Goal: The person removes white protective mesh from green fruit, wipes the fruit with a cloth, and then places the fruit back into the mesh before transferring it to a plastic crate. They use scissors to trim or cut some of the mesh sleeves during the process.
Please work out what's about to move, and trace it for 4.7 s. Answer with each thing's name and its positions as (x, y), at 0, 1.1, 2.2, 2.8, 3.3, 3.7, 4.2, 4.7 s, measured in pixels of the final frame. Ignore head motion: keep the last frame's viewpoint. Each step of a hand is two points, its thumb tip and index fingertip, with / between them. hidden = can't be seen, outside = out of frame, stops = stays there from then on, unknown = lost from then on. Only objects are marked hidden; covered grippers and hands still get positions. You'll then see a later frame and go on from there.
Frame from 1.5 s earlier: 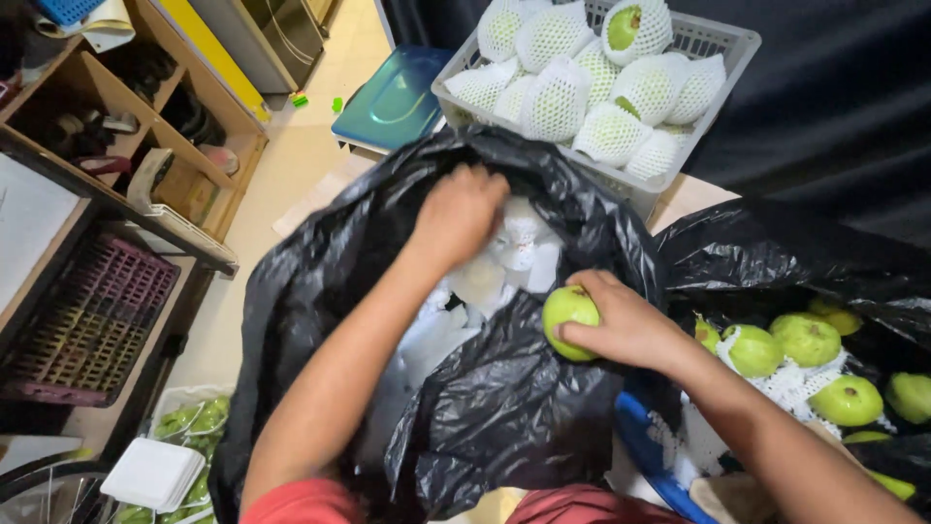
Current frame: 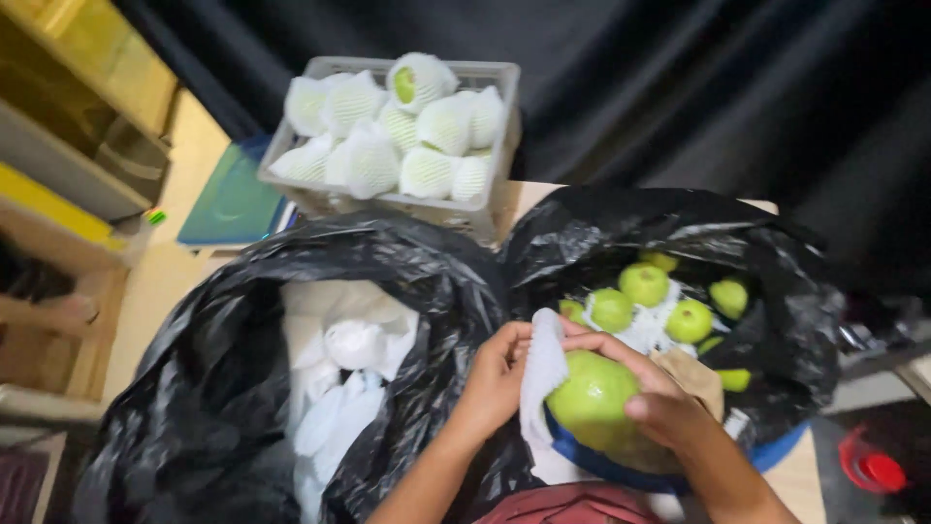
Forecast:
green guava: (594, 399) (690, 367) (656, 410) (663, 396) (687, 369) (689, 359) (684, 339) (669, 337)
white foam mesh sleeve: (544, 390) (540, 412) (571, 346) (642, 307) (653, 314) (672, 316) (675, 315) (664, 322)
left hand: (537, 343)/(548, 337) (588, 363)/(592, 380) (592, 347)/(587, 336) (622, 355)/(633, 331) (657, 385)/(662, 377) (675, 383)/(679, 372) (663, 362)/(674, 355) (686, 403)/(622, 295)
right hand: (630, 405)/(562, 350) (739, 379)/(684, 339) (675, 453)/(659, 361) (683, 440)/(674, 341) (673, 396)/(718, 340) (667, 396)/(712, 341) (657, 388)/(707, 330) (663, 395)/(701, 319)

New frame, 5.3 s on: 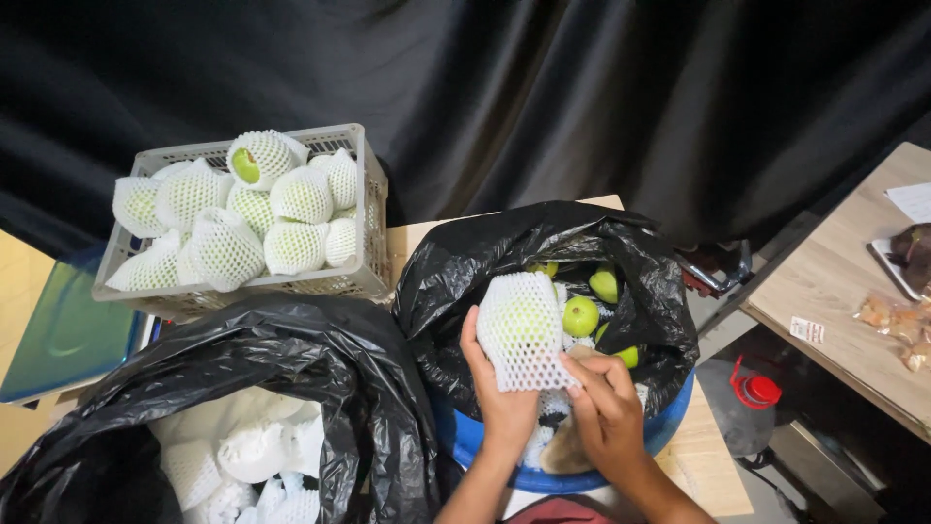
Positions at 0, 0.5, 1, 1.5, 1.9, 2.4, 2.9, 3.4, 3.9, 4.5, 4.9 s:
green guava: (519, 320) (563, 324) (598, 320) (567, 322) (539, 329) (500, 329) (455, 336) (460, 345) (486, 352) (475, 338) (472, 316)
white foam mesh sleeve: (524, 332) (563, 330) (597, 333) (566, 335) (541, 342) (508, 330) (459, 328) (464, 338) (495, 346) (483, 335) (480, 313)
tan cloth: (567, 444) (567, 444) (567, 444) (567, 444) (567, 444) (584, 416) (597, 383) stops
black-handled scissors: hidden hidden hidden hidden hidden hidden (536, 405) (513, 385) (542, 388) (594, 430) (584, 411)
left hand: (544, 358)/(475, 310) (546, 374)/(518, 340) (560, 384)/(565, 383) (547, 341)/(534, 303) (530, 344)/(518, 314) (467, 331)/(503, 308) (440, 361)/(455, 330) (431, 360)/(449, 337) (471, 362)/(458, 321) (468, 348)/(447, 310) (468, 321)/(449, 286)
right hand: (578, 385)/(566, 354) (564, 378)/(600, 318) (580, 366)/(638, 313) (558, 373)/(611, 314) (569, 384)/(599, 317) (600, 363)/(596, 356) (536, 403)/(537, 377) (521, 407)/(519, 396) (525, 407)/(549, 389) (594, 473)/(583, 428) (600, 474)/(574, 398)

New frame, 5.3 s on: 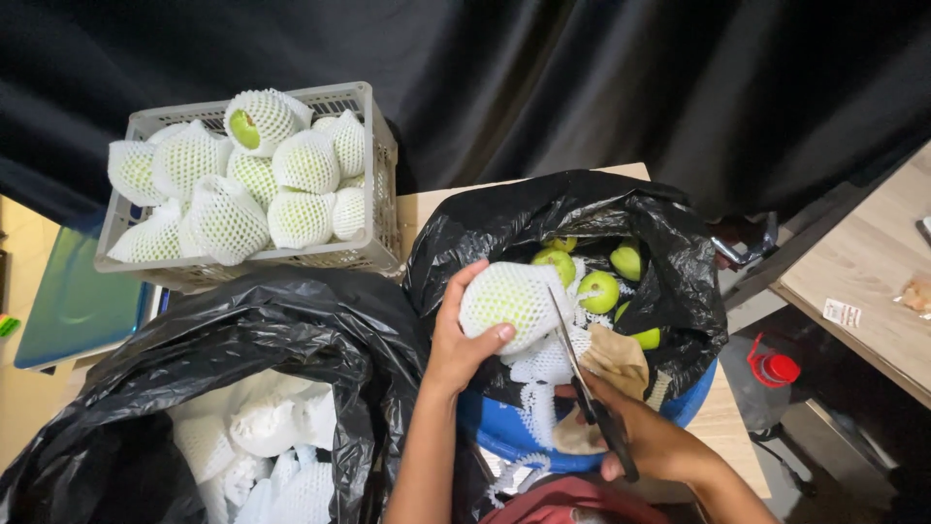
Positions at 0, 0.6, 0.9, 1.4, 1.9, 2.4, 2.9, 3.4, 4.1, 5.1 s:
green guava: (503, 306) (497, 304) (500, 302) (496, 305) (508, 318) (514, 328) (494, 313) (501, 321) (500, 326) (386, 220)
white foam mesh sleeve: (511, 306) (503, 302) (505, 300) (502, 303) (515, 317) (523, 327) (501, 312) (509, 320) (506, 326) (388, 218)
black-handled scissors: (586, 390) (576, 383) (575, 383) (587, 401) (592, 396) (598, 392) (586, 416) (581, 412) (574, 394) (599, 390)
left hand: (510, 330)/(486, 267) (507, 328)/(483, 263) (506, 327)/(484, 264) (497, 325)/(478, 265) (520, 354)/(496, 279) (527, 366)/(510, 289) (500, 345)/(475, 273) (506, 354)/(489, 281) (487, 337)/(491, 284) (359, 250)/(367, 207)
right hand: (601, 462)/(578, 364) (585, 437)/(564, 382) (572, 428)/(565, 386) (583, 452)/(566, 401) (586, 442)/(565, 400) (586, 431)/(581, 409) (568, 465)/(561, 412) (554, 445)/(559, 410) (556, 439)/(553, 403) (585, 400)/(596, 405)

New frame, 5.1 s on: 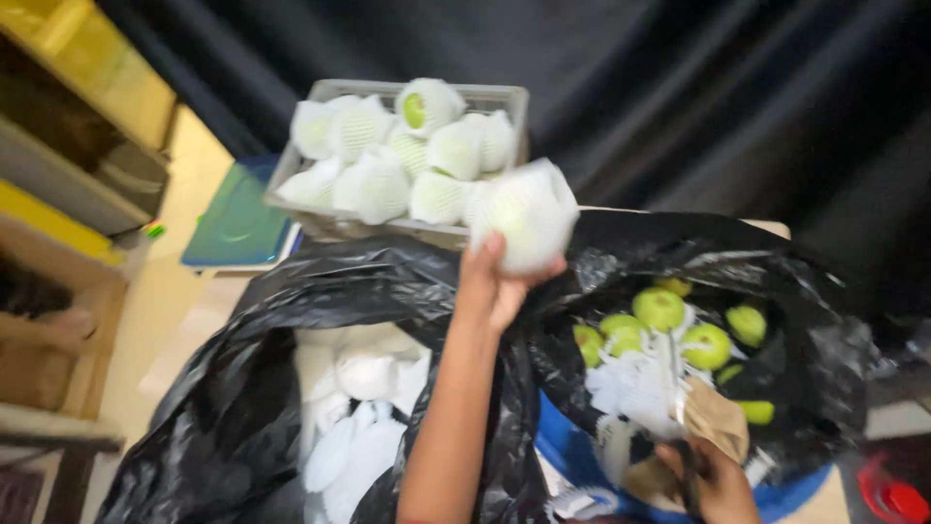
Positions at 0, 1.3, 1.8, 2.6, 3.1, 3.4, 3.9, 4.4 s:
green guava: (519, 218) (302, 167) (314, 160) stops
white foam mesh sleeve: (522, 217) (302, 167) (314, 162) stops
black-handled scissors: (682, 444) hidden (710, 422) (658, 443) stops
white foam mesh sleeve: hidden hidden hidden hidden hidden hidden (458, 456) (706, 412)
white foam mesh sleeve: hidden hidden hidden hidden hidden hidden (379, 404) (678, 361)
left hand: (498, 239)/(505, 202) (290, 147)/(260, 163) (636, 431)/(631, 412) (608, 368)/(617, 340) (353, 351)/(359, 338) (345, 309)/(314, 300) (384, 411)/(384, 384) (595, 370)/(588, 344)

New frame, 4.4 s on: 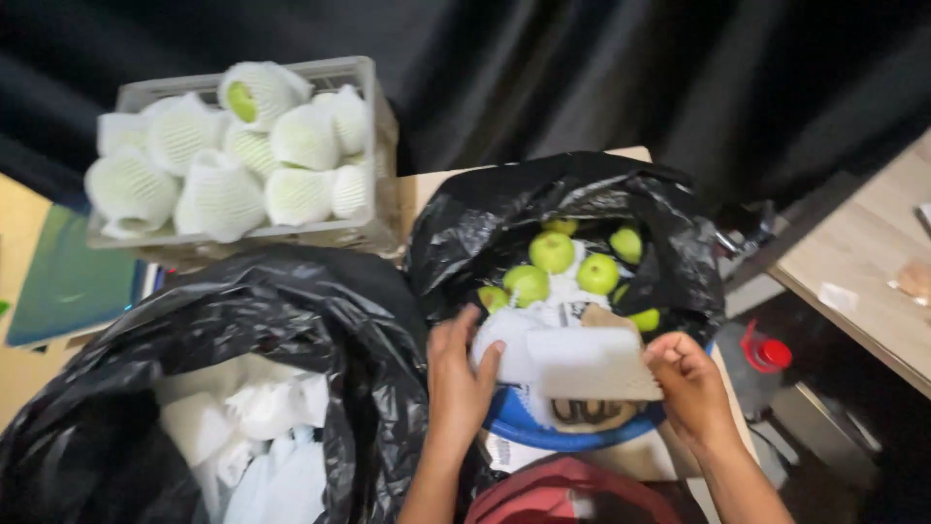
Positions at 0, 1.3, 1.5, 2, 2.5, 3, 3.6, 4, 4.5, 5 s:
tan cloth: (608, 322) (638, 304) (613, 281) (628, 372) (608, 366) (616, 378) (602, 359) (611, 404) stops
green guava: (551, 250) (578, 249) (595, 275) (612, 315) (587, 310) (593, 322) (554, 304) (573, 308) (628, 328) (598, 352)
white foam mesh sleeve: (585, 364) (553, 369) (553, 369) (553, 369) (553, 369) (553, 369) (553, 369) (553, 369) (535, 340) (541, 361)
white foam mesh sleeve: (502, 346) (470, 365) stops
left hand: (496, 342)/(485, 318) (593, 281)/(568, 224) (611, 314)/(599, 249) (616, 344)/(602, 271) (582, 308)/(570, 278) (618, 351)/(592, 298) (583, 330)/(518, 287) (538, 316)/(529, 288) (498, 331)/(502, 289) (521, 330)/(523, 322)
right hand: (645, 360)/(652, 359) (715, 271)/(712, 270) (606, 279)/(612, 268) (606, 250)/(597, 268) (604, 275)/(590, 270) (608, 291)/(595, 285) (599, 303)/(589, 302) (567, 339)/(595, 269) (666, 334)/(615, 298) (663, 349)/(604, 310)

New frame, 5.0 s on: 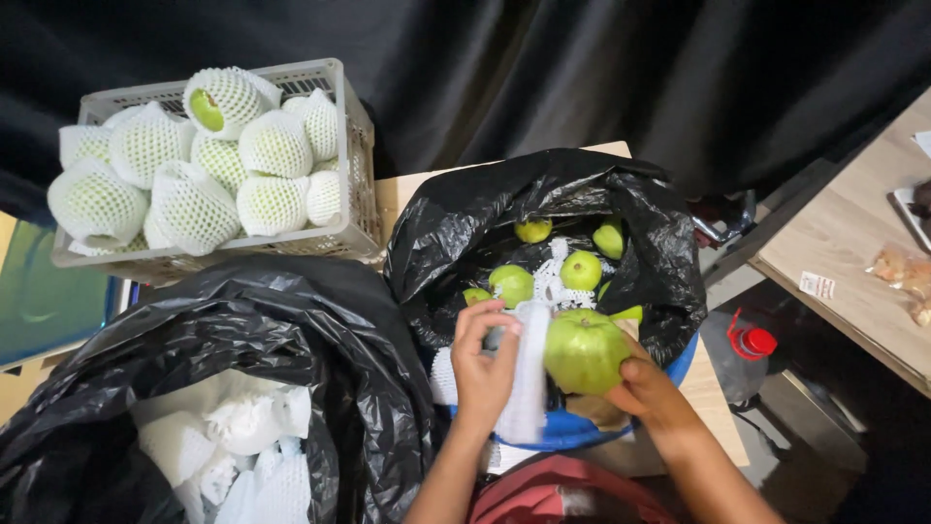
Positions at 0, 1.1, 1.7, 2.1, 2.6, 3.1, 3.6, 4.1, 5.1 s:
green guava: (586, 351) (589, 375) (577, 353) (583, 339) (576, 352) (579, 339) (584, 348) (573, 349) (579, 323)
white foam mesh sleeve: (524, 371) (517, 308) (509, 313) (492, 317) (524, 311) (552, 316) (587, 363) (570, 344) (562, 298)
left hand: (509, 330)/(510, 323) (538, 342)/(528, 306) (530, 344)/(534, 332) (532, 342)/(535, 330) (558, 351)/(563, 340) (611, 384)/(598, 398) (531, 336)/(540, 331) (525, 328)/(523, 324) (570, 344)/(547, 295)
right hand: (650, 345)/(591, 308) (623, 392)/(562, 331) (583, 352)/(572, 315) (608, 326)/(577, 317) (595, 347)/(582, 315) (619, 337)/(579, 330) (626, 365)/(595, 319) (613, 345)/(572, 319) (584, 354)/(596, 288)

